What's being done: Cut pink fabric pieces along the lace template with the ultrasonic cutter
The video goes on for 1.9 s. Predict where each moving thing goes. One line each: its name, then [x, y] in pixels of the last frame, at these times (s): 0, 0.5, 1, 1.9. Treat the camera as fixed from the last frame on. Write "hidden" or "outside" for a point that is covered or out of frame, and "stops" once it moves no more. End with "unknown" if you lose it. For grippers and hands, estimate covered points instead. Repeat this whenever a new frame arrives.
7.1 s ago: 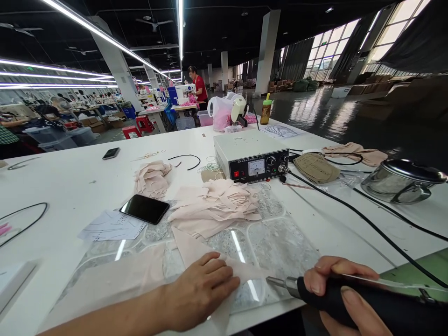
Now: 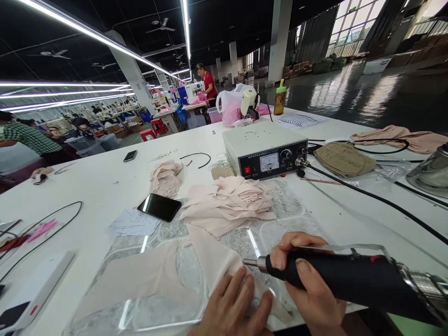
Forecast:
black handheld ultrasonic cutter: [339, 276] [349, 279] [340, 274] [339, 271]

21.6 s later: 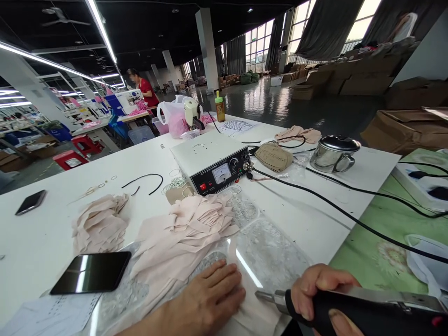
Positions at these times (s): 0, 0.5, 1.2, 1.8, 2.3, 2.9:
black handheld ultrasonic cutter: [364, 315] [341, 291] [315, 261] [301, 252] [304, 256] [303, 250]
pale pink fabric piece: [249, 310] [249, 306] [247, 301] stops

